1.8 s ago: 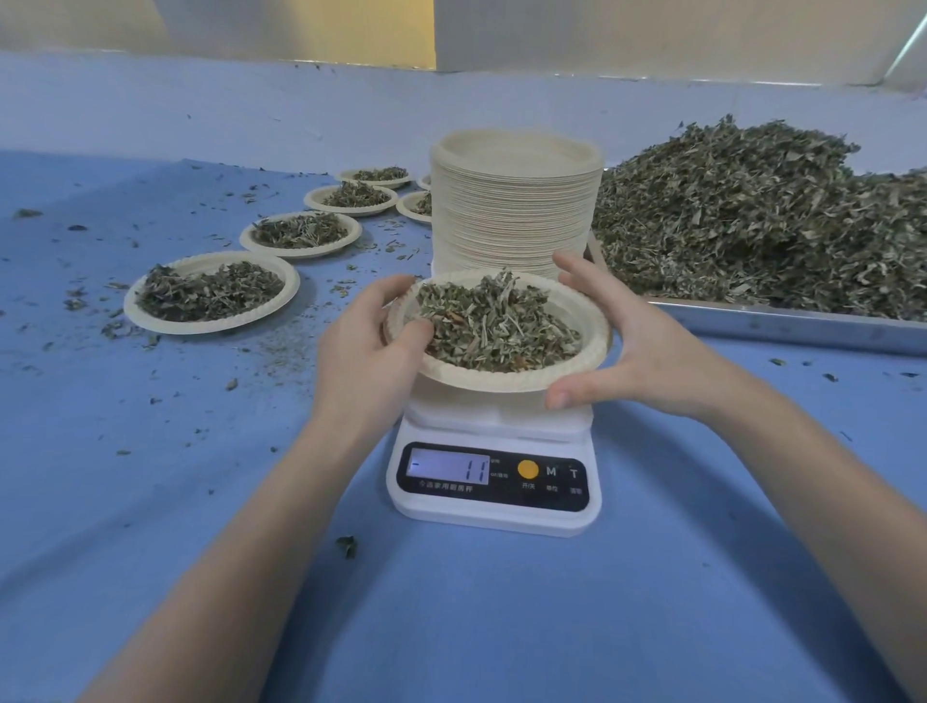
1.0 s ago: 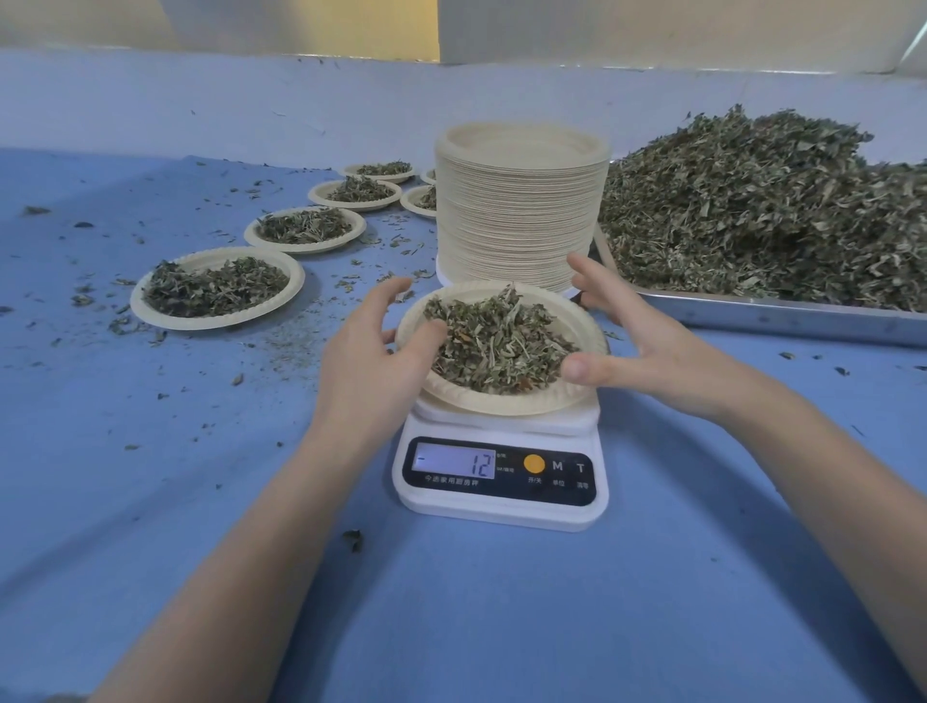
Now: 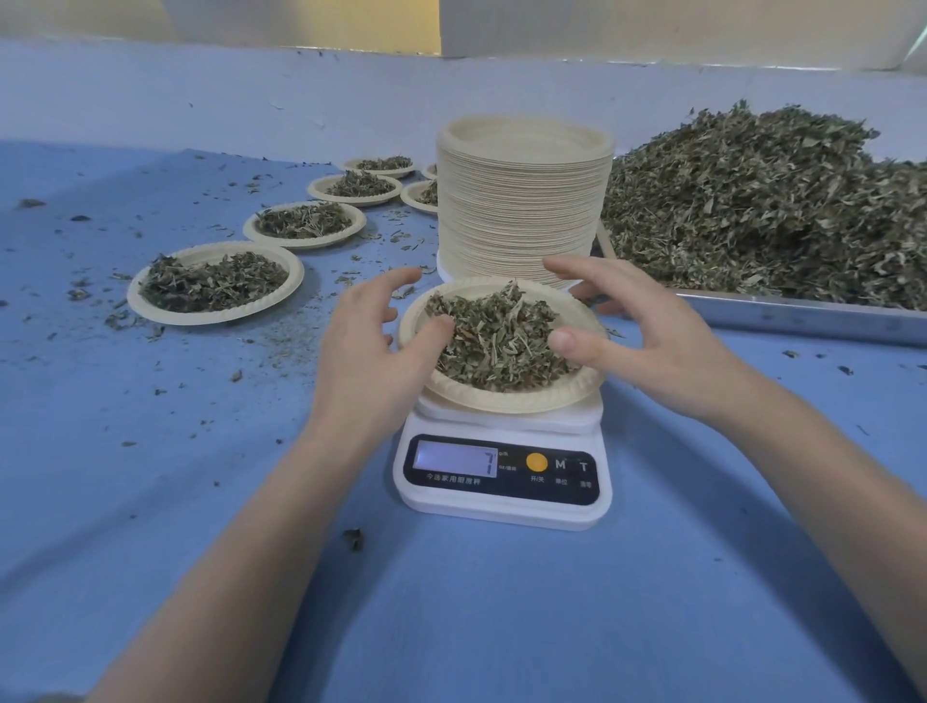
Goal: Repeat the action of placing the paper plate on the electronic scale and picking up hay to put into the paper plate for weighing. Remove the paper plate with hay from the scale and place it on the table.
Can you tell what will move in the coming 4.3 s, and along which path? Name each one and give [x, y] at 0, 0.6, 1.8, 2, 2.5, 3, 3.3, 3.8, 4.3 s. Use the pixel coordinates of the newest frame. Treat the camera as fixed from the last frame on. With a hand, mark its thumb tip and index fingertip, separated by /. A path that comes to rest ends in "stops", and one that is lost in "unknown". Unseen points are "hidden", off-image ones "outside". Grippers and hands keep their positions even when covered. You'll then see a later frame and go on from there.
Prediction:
paper plate with hay: [501, 345] [498, 307] [226, 332] [135, 377] [85, 412] [61, 401] stops
paper plate: [526, 142] [526, 142] [526, 142] [526, 142] [526, 142] [526, 142] [526, 142] [521, 146] [545, 72]
left hand: [439, 307]/[421, 260] [403, 293]/[415, 273] [139, 366]/[124, 333] [10, 421]/[17, 382] outside [232, 269]/[259, 234] [463, 119]/[470, 101] [453, 147]/[447, 116] [447, 62]/[473, 34]
right hand: [553, 330]/[538, 258] [561, 382]/[567, 235] [285, 348]/[291, 296] [184, 400]/[190, 356] [105, 438]/[147, 386] [255, 305]/[267, 247] [487, 131]/[481, 108] [583, 154]/[579, 135] [638, 51]/[625, 7]

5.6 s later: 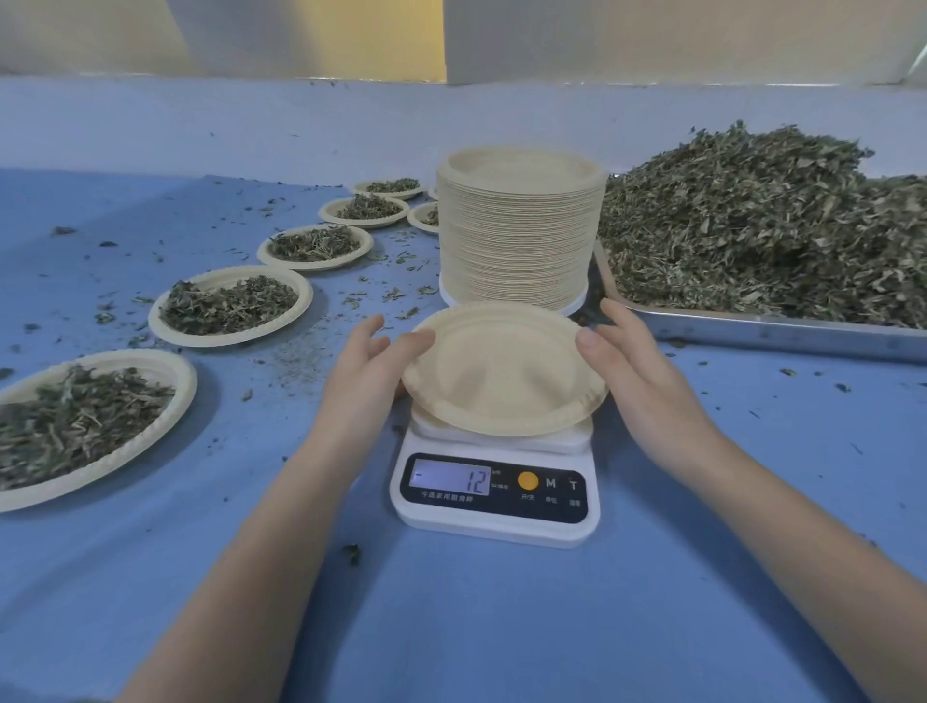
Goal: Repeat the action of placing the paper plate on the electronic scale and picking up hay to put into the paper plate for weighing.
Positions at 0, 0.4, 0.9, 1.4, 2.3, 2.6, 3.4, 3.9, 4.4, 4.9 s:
handful of dried hay: hidden hidden [701, 255] [668, 294] [677, 182] [544, 240] [510, 369] stops
small bunch of dried hay: hidden hidden hidden hidden hidden hidden hidden hidden [676, 275] [683, 249]
left hand: [434, 330]/[388, 304] [461, 322]/[398, 259] [712, 290]/[699, 203] [672, 322]/[667, 270] [671, 203]/[688, 176] [533, 273]/[564, 226] [463, 282]/[501, 243] [547, 274]/[578, 256] [651, 279]/[652, 271] [668, 283]/[671, 245]
right hand: [589, 334]/[594, 284] [580, 336]/[596, 278] [711, 265]/[713, 208] [673, 315]/[671, 276] [681, 191]/[680, 151] [555, 252]/[534, 202] [519, 274]/[510, 265] [554, 273]/[549, 273] [649, 302]/[648, 283] [675, 246]/[674, 237]

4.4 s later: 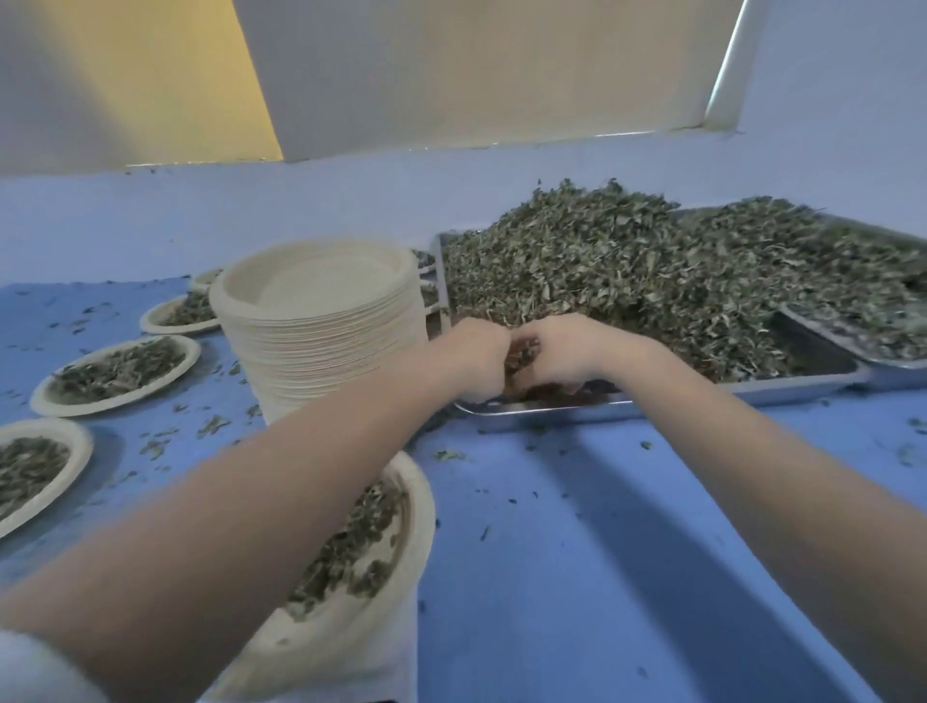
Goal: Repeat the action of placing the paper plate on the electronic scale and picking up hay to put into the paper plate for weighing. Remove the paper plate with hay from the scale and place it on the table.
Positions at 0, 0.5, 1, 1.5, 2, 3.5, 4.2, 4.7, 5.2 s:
paper plate: [326, 565] [326, 565] [326, 565] [326, 565] [326, 565] outside hidden hidden [139, 280]
small bunch of dried hay: [521, 355] [520, 329] [309, 419] [258, 557] [258, 557] hidden hidden hidden hidden
left hand: [494, 365]/[499, 351] [512, 368]/[512, 321] [274, 441]/[322, 369] [139, 495]/[215, 429] [202, 484]/[237, 419] outside unknown
right hand: [498, 391]/[499, 364] [513, 327]/[508, 318] [290, 445]/[259, 412] [239, 547]/[228, 414] [223, 572]/[229, 422] outside unknown

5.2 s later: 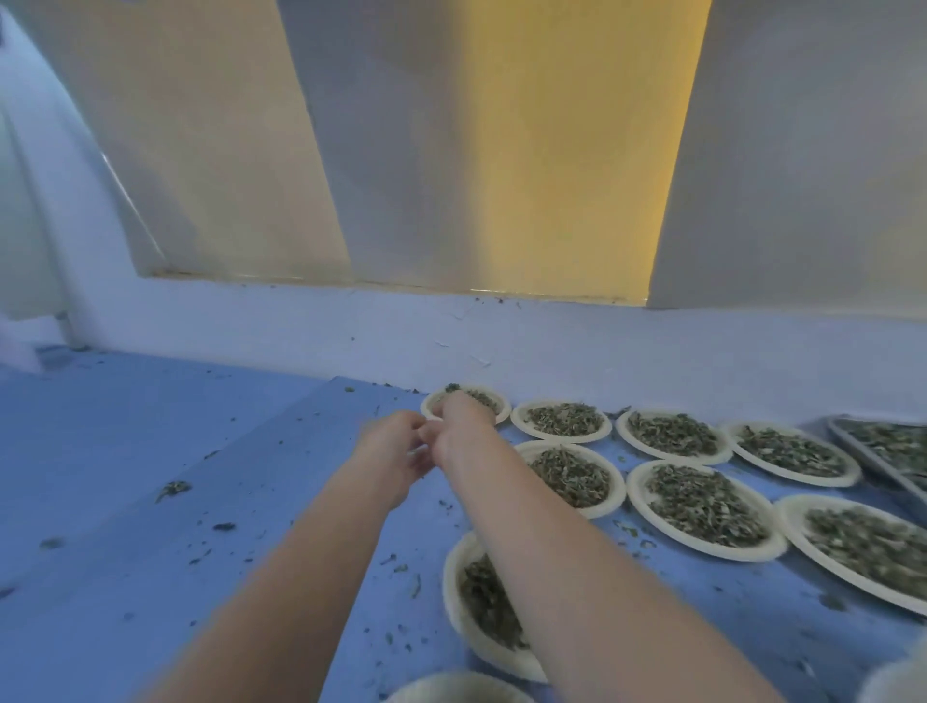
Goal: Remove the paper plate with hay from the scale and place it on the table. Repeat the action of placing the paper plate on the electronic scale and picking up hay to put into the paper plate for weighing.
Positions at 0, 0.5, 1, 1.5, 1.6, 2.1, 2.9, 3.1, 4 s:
left hand: [424, 432]/[427, 428] [799, 566]/[856, 616] outside outside unknown
right hand: [439, 419]/[438, 411] [866, 556]/[851, 569] outside outside unknown

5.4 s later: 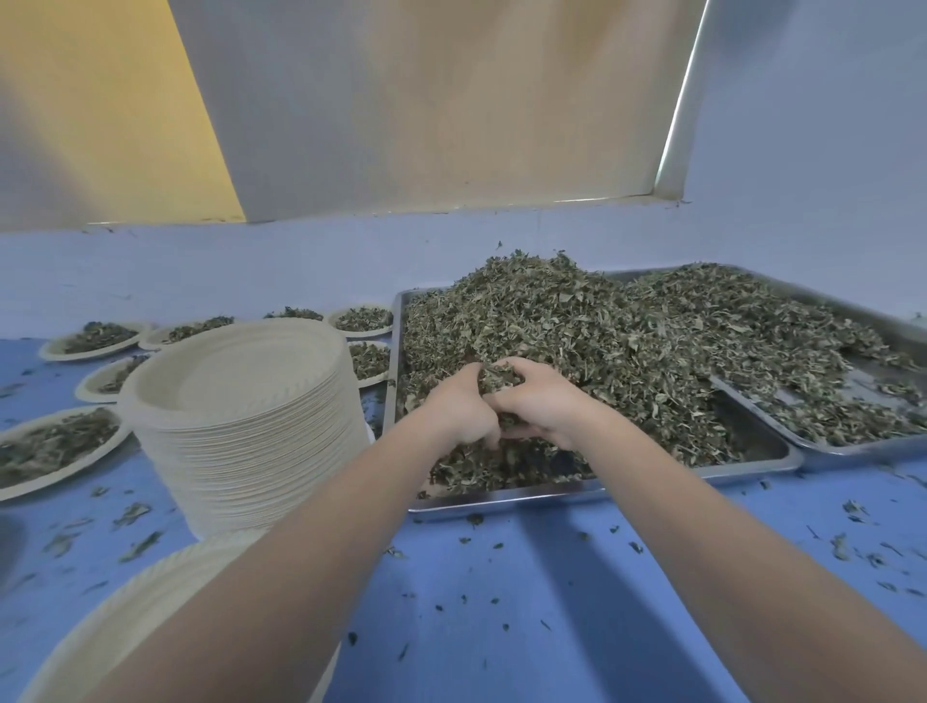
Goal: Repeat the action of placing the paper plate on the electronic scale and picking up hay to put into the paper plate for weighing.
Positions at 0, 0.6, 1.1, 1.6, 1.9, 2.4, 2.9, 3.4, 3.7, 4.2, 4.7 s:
paper plate: [174, 638] [174, 638] [174, 638] [174, 638] [174, 638] [174, 638] [174, 638] [174, 638] [174, 638] [174, 638] [191, 683]
handful of dried hay: [500, 388] [332, 363] [251, 643] [251, 643] [251, 643] [251, 643] [251, 643] [251, 643] [251, 643] [251, 643] [236, 638]
small bunch of dried hay: hidden hidden hidden hidden hidden [470, 445] [471, 419] [254, 482] [150, 696] stops
left hand: [491, 446]/[479, 358] [316, 503]/[301, 421] [105, 678]/[144, 546] [103, 607]/[110, 568] [117, 627]/[133, 580] [437, 463]/[446, 439] [463, 461]/[456, 401] [265, 577]/[292, 475] [2, 610]/[51, 523] [28, 652]/[36, 603] [77, 655]/[76, 591]
right hand: [473, 405]/[473, 375] [259, 436]/[254, 393] [125, 649]/[165, 504] [148, 615]/[160, 558] [128, 648]/[133, 595] [451, 469]/[448, 437] [460, 425]/[454, 413] [239, 499]/[192, 482] outside outside/[36, 610] outside/[137, 575]

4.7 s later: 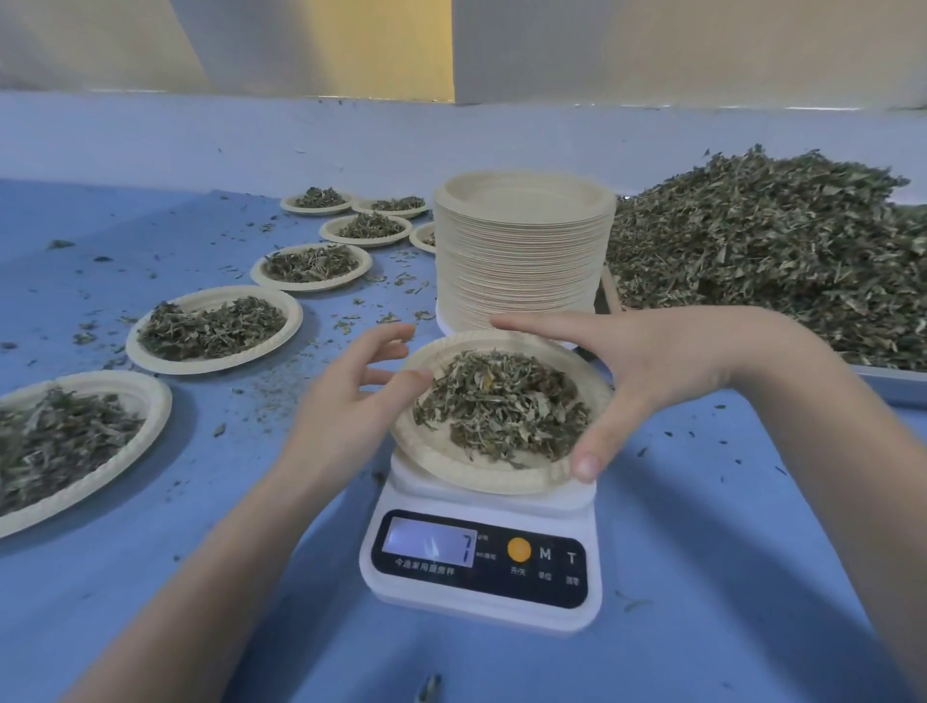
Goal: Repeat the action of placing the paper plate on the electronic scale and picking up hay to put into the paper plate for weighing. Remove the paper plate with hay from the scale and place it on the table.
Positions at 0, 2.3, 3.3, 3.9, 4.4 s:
paper plate: [501, 410] [265, 220] [269, 212] stops
paper plate: [524, 199] [524, 199] [524, 199] [528, 141] [539, 260]
left hand: [432, 365]/[424, 326] [255, 236]/[242, 222] [453, 175]/[445, 189] [438, 133]/[447, 133] [417, 237]/[458, 221]
right hand: [581, 484]/[482, 317] [307, 209]/[306, 206] [504, 150]/[491, 153] [618, 133]/[604, 142] [628, 258]/[602, 218]

